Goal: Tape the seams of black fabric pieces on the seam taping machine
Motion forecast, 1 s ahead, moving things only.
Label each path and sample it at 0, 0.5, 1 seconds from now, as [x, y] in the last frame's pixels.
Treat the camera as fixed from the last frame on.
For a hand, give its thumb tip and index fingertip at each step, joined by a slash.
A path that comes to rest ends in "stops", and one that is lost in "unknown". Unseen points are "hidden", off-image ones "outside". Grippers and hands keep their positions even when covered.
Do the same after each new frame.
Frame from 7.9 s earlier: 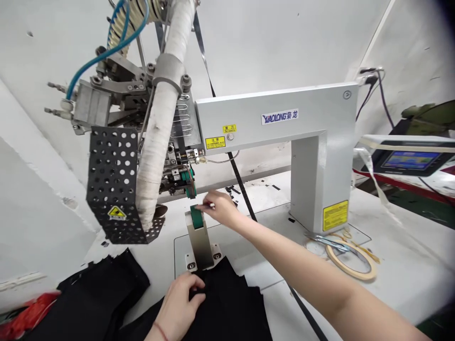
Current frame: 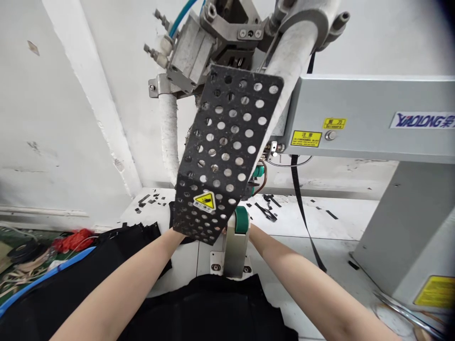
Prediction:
black fabric piece: [181, 225] [194, 232] [205, 227]

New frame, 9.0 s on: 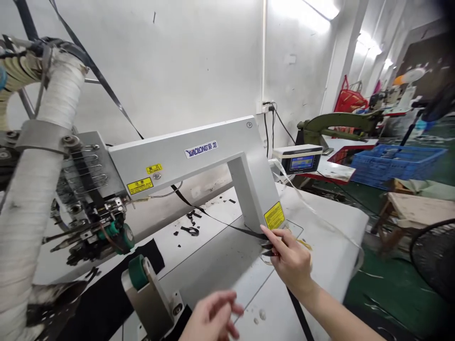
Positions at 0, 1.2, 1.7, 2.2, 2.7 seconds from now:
red and black thread snips: [271, 250] [273, 340] hidden outside outside
long black seam tape: [245, 232] [222, 274] [306, 316] [231, 276] [231, 276]
right hand: [276, 245]/[259, 232] outside/[248, 307] unknown

